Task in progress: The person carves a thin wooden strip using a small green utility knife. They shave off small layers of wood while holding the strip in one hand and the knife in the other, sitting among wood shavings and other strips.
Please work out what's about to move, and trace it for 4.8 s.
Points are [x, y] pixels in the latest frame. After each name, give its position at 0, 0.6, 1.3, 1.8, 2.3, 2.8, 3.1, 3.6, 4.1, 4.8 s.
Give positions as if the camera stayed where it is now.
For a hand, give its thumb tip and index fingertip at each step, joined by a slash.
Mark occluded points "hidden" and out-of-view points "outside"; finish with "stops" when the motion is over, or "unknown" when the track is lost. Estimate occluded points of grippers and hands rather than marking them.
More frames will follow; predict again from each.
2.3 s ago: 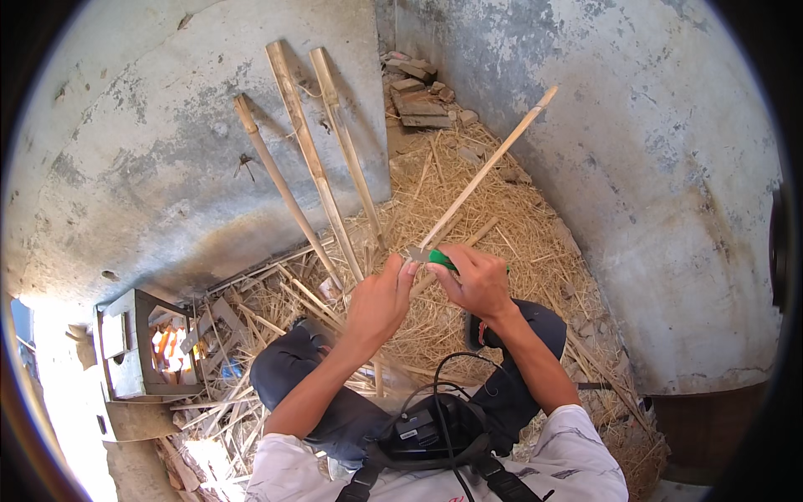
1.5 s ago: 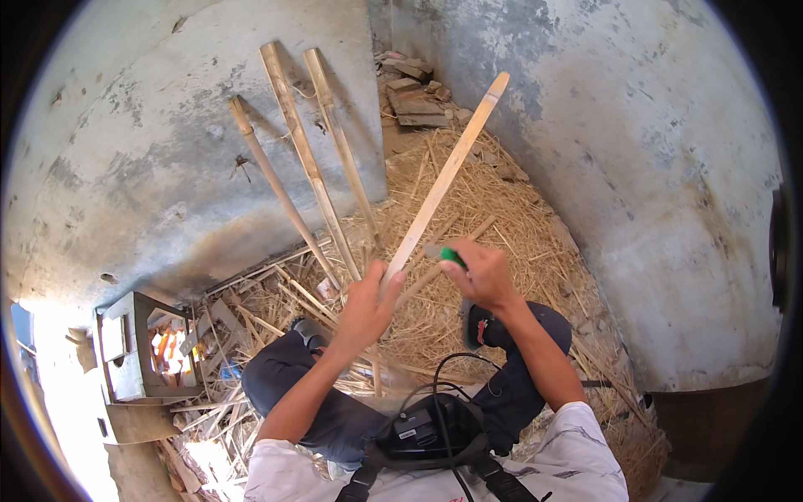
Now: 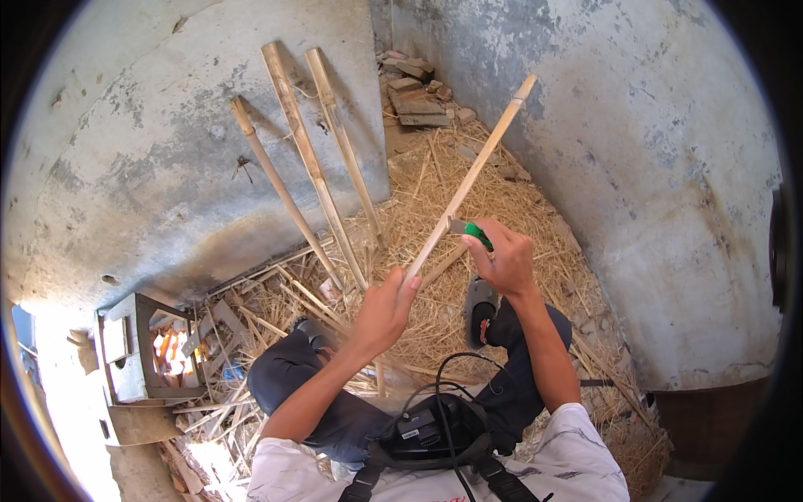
thin flat bamboo strip: [452, 211] [450, 218] [461, 236] [438, 238] stops
green utility knife: [476, 232] [483, 224] [485, 226] [453, 249] [435, 265] [438, 260] [443, 256] [490, 218] [457, 246] [450, 252]
left hand: [415, 280]/[405, 289] [410, 285]/[400, 297] [412, 290]/[411, 319] [414, 276]/[433, 291] [412, 273]/[417, 279] [409, 271]/[417, 280] [410, 272]/[415, 282] [415, 282]/[417, 293] [406, 275]/[427, 288] [409, 274]/[425, 276]
right hand: [465, 237]/[473, 226] [477, 224]/[484, 216] [470, 223]/[466, 223] [439, 256]/[444, 248] [423, 275]/[430, 260] [426, 268]/[436, 255] [432, 262]/[443, 250] [486, 215]/[492, 211] [448, 251]/[456, 241] [439, 258]/[449, 247]

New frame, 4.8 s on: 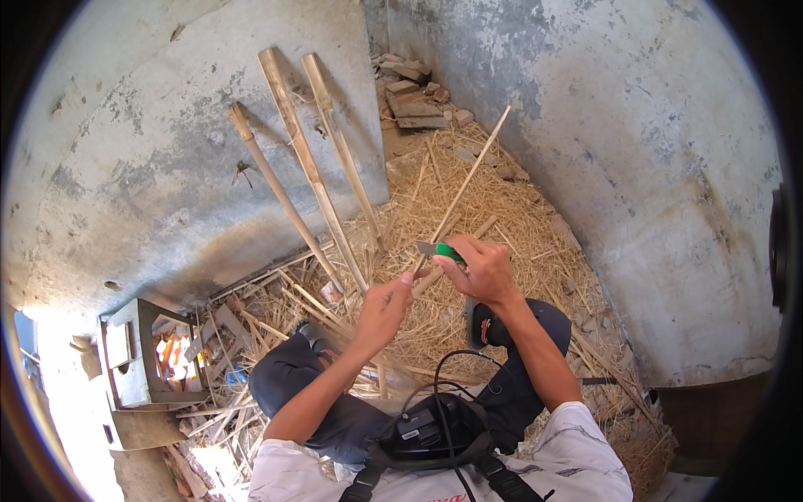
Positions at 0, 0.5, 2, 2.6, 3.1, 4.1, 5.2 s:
thin flat bamboo strip: [432, 241] [433, 239] [437, 270] [433, 248] [472, 241] [451, 209] [457, 216]
green utility knife: [448, 252] [454, 245] [497, 228] [513, 224] [556, 217] [436, 264] [492, 222]
left hand: [407, 275]/[424, 277] [408, 275]/[424, 278] [406, 280]/[406, 284] [417, 277]/[419, 266] [419, 288]/[410, 279] [412, 277]/[406, 284] [413, 284]/[403, 289]
right hand: [437, 258]/[447, 247] [444, 252]/[454, 241] [498, 232]/[503, 227] [491, 209]/[480, 204] [541, 191]/[535, 186] [426, 273]/[435, 259] [479, 226]/[488, 220]

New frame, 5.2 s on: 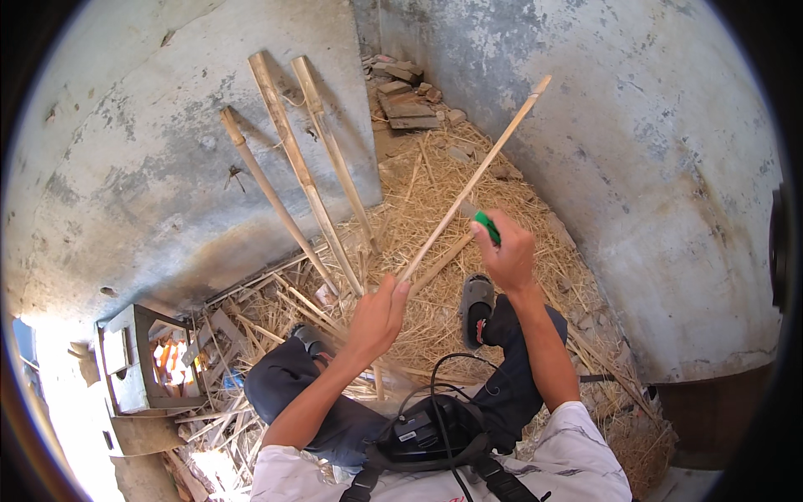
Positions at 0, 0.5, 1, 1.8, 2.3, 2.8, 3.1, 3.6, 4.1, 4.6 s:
green utility knife: [484, 222] [437, 260] [487, 221] [448, 255] [484, 232] [440, 257] [447, 250] [507, 214] [442, 252] [447, 246]
left hand: [406, 286]/[397, 291] [408, 281]/[394, 286] [409, 286]/[396, 295] [409, 286]/[392, 292] [412, 289]/[404, 300] [406, 283]/[397, 296] [405, 284]/[396, 298] [402, 294]/[399, 315] [399, 285]/[396, 307] [399, 285]/[398, 303]
right hand: [472, 226]/[480, 221] [426, 268]/[435, 254] [473, 226]/[480, 221] [437, 259]/[446, 247] [473, 232]/[479, 225] [428, 263]/[438, 250] [435, 256]/[444, 244] [495, 213]/[498, 211] [430, 259]/[439, 246] [436, 253]/[445, 241]

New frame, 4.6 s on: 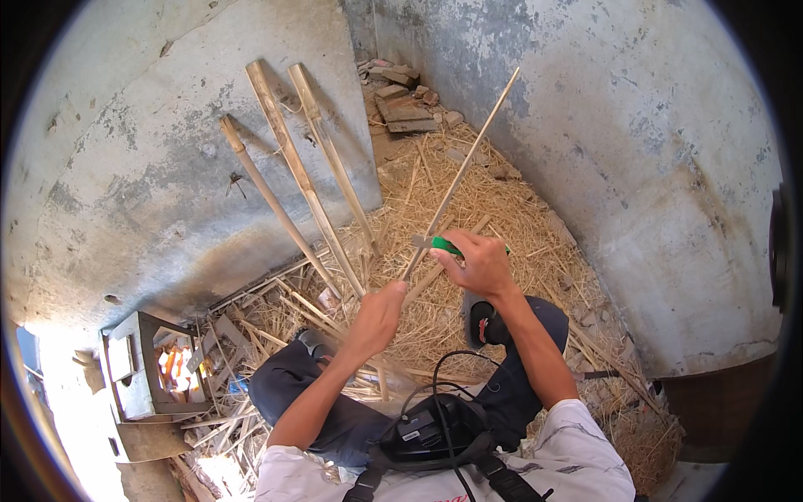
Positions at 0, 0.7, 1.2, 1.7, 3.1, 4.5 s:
thin flat bamboo strip: [440, 212] [442, 214] [450, 228] [463, 231] [417, 240] [419, 246]
green utility knife: [445, 246] [461, 232] [512, 193] [505, 214] [431, 263] [462, 239]
left hand: [399, 285]/[398, 303] [400, 286]/[398, 303] [405, 297]/[401, 311] [404, 296]/[399, 328] [408, 275]/[408, 264] [410, 286]/[406, 272]
right hand: [434, 252]/[443, 241] [451, 235]/[459, 226] [505, 191]/[509, 190] [485, 204]/[478, 205] [420, 271]/[428, 257] [451, 242]/[457, 235]

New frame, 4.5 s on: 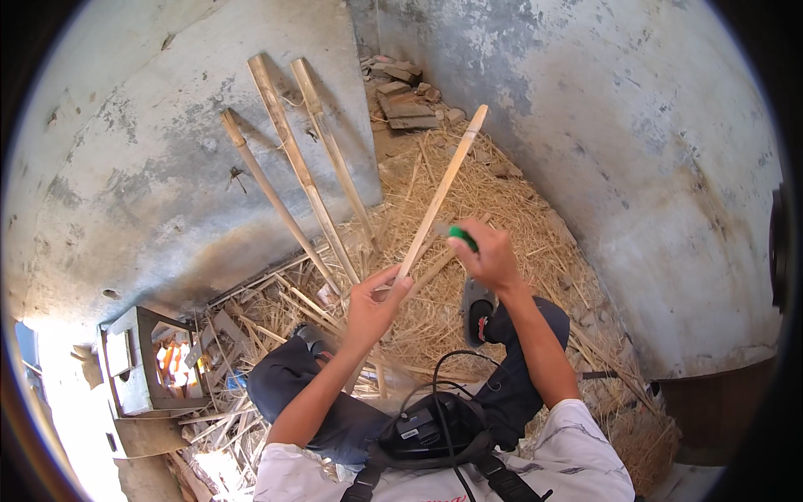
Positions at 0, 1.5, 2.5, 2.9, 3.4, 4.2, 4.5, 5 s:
thin flat bamboo strip: [418, 243] [429, 258] [439, 277] [410, 256] [405, 254] [409, 256] [419, 269] [420, 281]
green utility knife: [462, 236] [507, 198] [564, 192] [471, 227] [420, 272] [447, 238] [495, 198] [514, 186]
left hand: [409, 284]/[405, 269] [414, 293]/[412, 280] [418, 300]/[429, 302] [399, 276]/[416, 284] [400, 274]/[406, 293] [403, 281]/[406, 270] [411, 292]/[414, 281] [413, 297]/[417, 292]
right hand: [451, 239]/[457, 232] [497, 196]/[502, 197] [552, 173]/[547, 182] [462, 230]/[467, 223] [412, 280]/[417, 266] [437, 240]/[445, 232] [481, 198]/[485, 197] [500, 183]/[503, 186]

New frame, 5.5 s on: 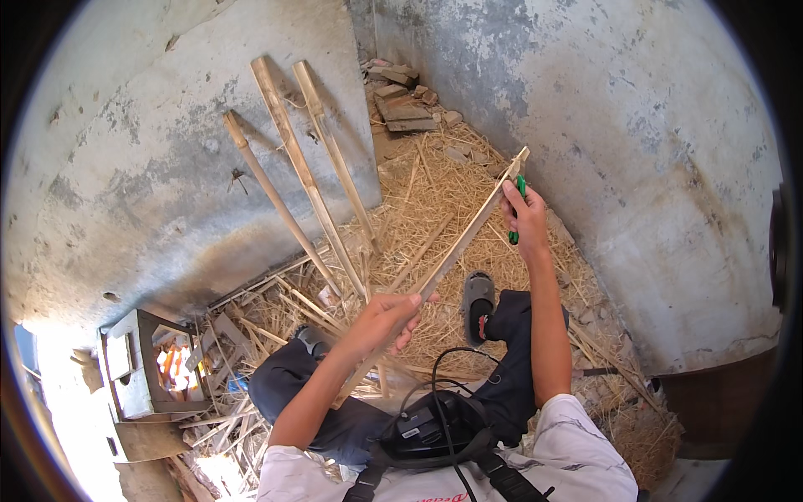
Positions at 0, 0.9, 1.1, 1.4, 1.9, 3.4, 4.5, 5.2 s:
thin flat bamboo strip: [434, 281] [389, 297] [389, 298] [390, 296] [390, 295] [396, 306] [414, 313] [394, 311]
green utility knife: [518, 201] [439, 251] [422, 273] [419, 277] [433, 255] [458, 228] [486, 220] [427, 267]
left hand: [418, 296]/[434, 304] [420, 291]/[414, 294] [422, 295]/[410, 279] [413, 301]/[402, 282] [401, 280]/[396, 290] [411, 287]/[407, 298] [418, 283]/[431, 313] [406, 278]/[422, 296]
right hand: [510, 182]/[502, 194] [431, 258]/[436, 249] [417, 282]/[420, 269] [413, 288]/[415, 273] [423, 263]/[429, 252] [448, 232]/[454, 225] [466, 215]/[463, 217] [420, 276]/[425, 261]

